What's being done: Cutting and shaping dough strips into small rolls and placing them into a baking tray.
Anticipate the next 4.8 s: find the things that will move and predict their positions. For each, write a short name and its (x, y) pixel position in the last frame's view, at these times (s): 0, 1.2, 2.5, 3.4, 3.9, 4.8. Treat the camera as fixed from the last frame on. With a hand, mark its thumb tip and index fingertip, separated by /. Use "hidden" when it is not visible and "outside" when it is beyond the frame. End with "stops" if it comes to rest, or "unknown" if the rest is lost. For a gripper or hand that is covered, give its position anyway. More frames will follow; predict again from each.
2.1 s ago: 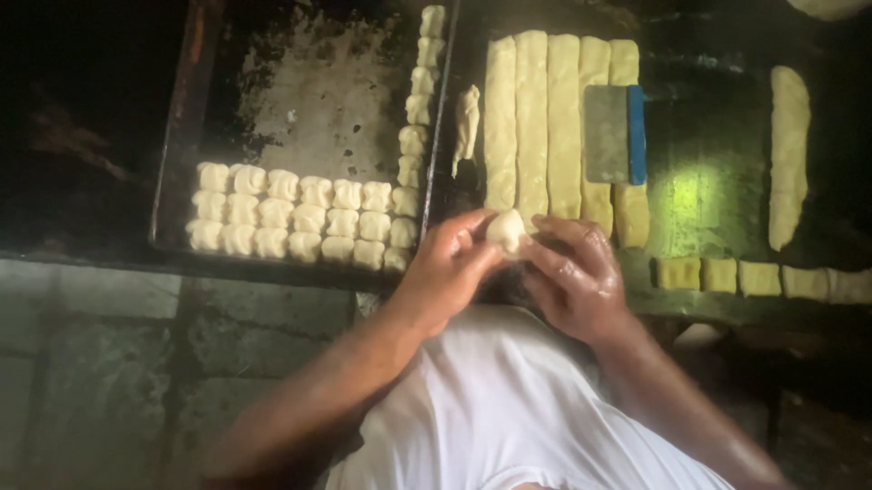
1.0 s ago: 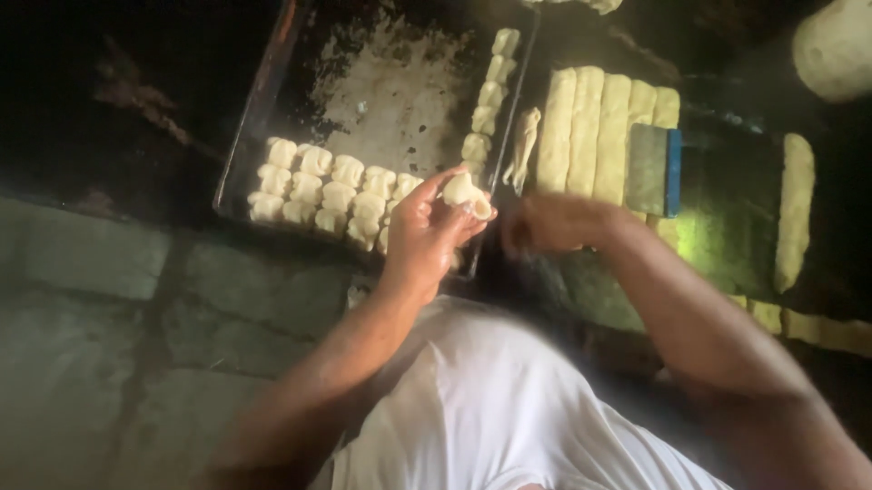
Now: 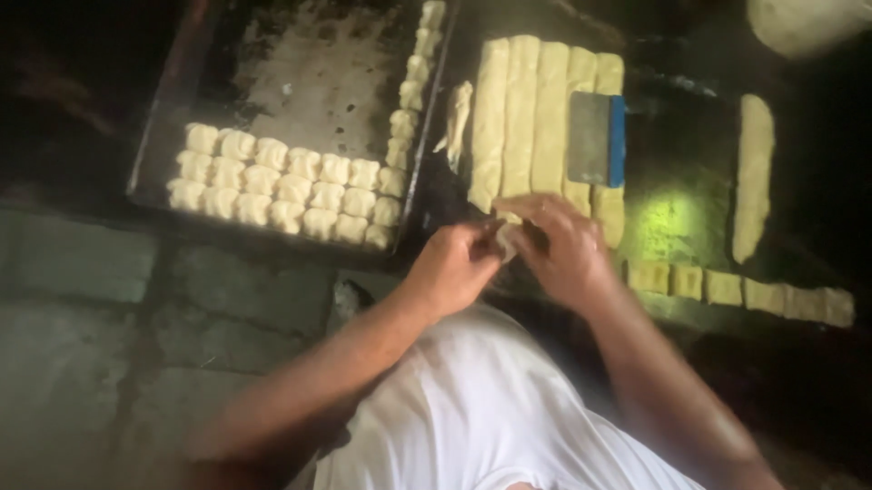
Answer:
small dough piece: (507, 240) (403, 150) stops
small dough piece: (649, 278) (649, 278) (582, 281) (557, 229) (527, 215) (418, 128)
left hand: (508, 248)/(508, 244) (343, 147)/(334, 122) (585, 274)/(591, 252) (553, 241)/(538, 222) (535, 226)/(538, 202) (330, 178)/(318, 151)
right hand: (509, 231)/(504, 203) (416, 195)/(411, 168) (613, 271)/(607, 255) (578, 233)/(570, 211) (538, 243)/(557, 233) (444, 113)/(438, 106)

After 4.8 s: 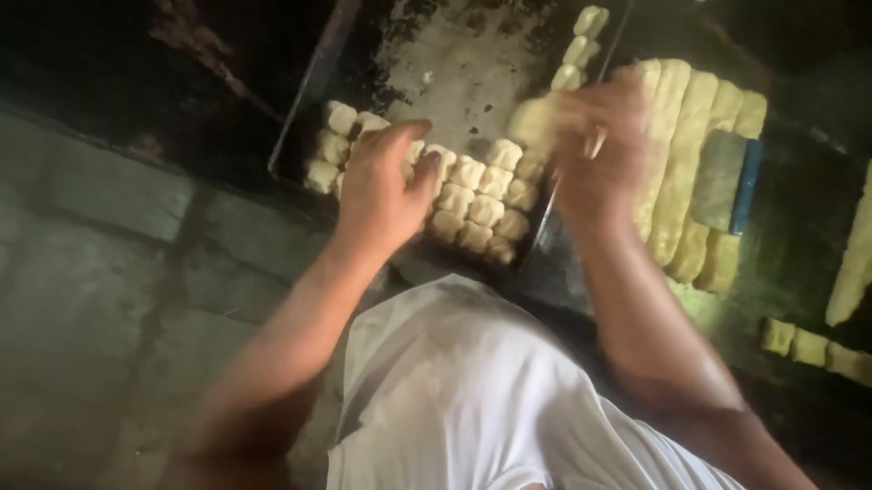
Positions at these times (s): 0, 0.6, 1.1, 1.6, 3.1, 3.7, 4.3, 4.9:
small dough piece: (535, 122) (488, 139) (471, 128) stops
small dough piece: (777, 336) (777, 336) (777, 336) (714, 327) (608, 225) (635, 224) (586, 220) (534, 197)
left hand: (433, 157)/(428, 127) (482, 137)/(495, 123) (492, 135)/(501, 97) (656, 304)/(662, 262) (601, 224)/(599, 222) (631, 243)/(623, 234) (579, 235)/(593, 207) (532, 200)/(540, 174)
right hand: (570, 113)/(566, 104) (652, 252)/(648, 240) (853, 377)/(854, 356) (724, 336)/(743, 327) (613, 217)/(621, 203) (651, 215)/(648, 194) (581, 266)/(601, 237) (567, 171)/(563, 159)

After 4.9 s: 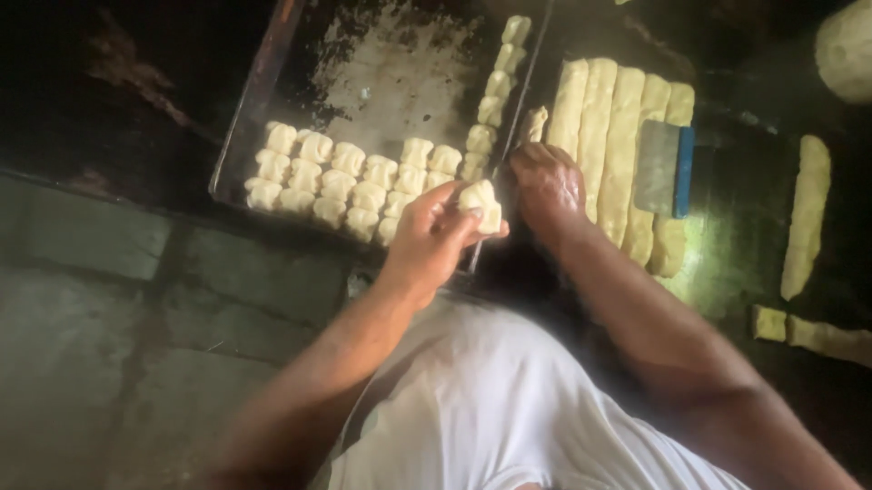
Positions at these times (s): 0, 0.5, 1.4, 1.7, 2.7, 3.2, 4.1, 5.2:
small dough piece: (480, 206) (512, 205) (517, 253) (514, 260) (388, 154) (407, 146) hidden (406, 144)
small dough piece: (770, 324) (770, 324) (770, 324) (770, 324) (770, 324) (770, 324) (749, 316) (619, 253)
left hand: (476, 209)/(484, 183) (510, 211)/(520, 191) (498, 213)/(477, 143) (367, 192)/(367, 154) (393, 148)/(394, 139) (394, 133)/(403, 133) (506, 184)/(519, 157) (602, 267)/(590, 259)
right hand: (517, 178)/(512, 167) (556, 248)/(553, 224) (523, 248)/(526, 229) (523, 263)/(526, 234) (519, 216)/(511, 198) (762, 316)/(761, 313) (749, 330)/(763, 323) (616, 265)/(613, 241)

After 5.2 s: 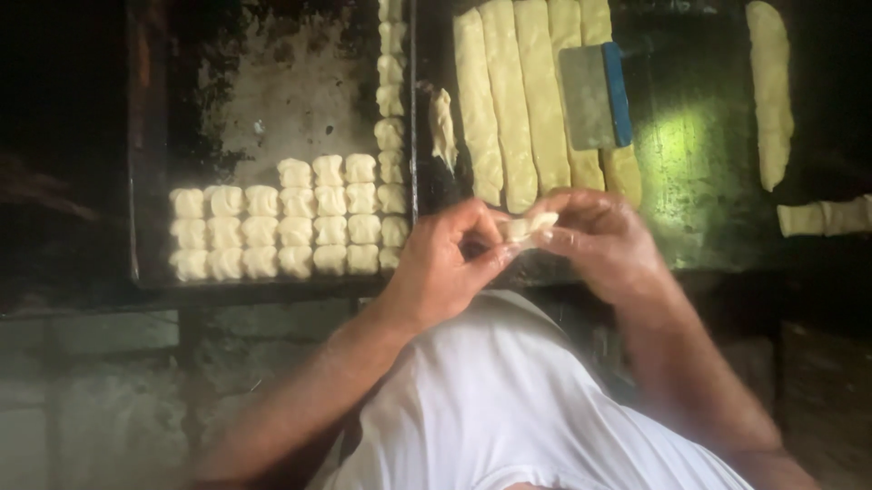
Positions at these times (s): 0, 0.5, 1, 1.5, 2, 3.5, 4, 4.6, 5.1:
small dough piece: (529, 227) (503, 219) (490, 247) (482, 250) (249, 205) (233, 162) stops
small dough piece: (801, 219) (801, 219) (801, 219) (801, 219) hidden (741, 231) (549, 222) (530, 224) (485, 236)
left hand: (514, 247)/(499, 243) (506, 232)/(520, 212) (476, 237)/(465, 182) (287, 224)/(285, 199) (181, 234)/(151, 211) (432, 187)/(437, 154) (548, 223)/(560, 215) (521, 259)/(501, 254) (482, 243)/(491, 226)
right hand: (543, 233)/(537, 206) (508, 268)/(521, 236) (511, 246)/(500, 221) (490, 264)/(486, 231) (292, 209)/(284, 181) (765, 239)/(762, 232) (548, 250)/(573, 213) (542, 227)/(534, 201) (506, 230)/(504, 218)

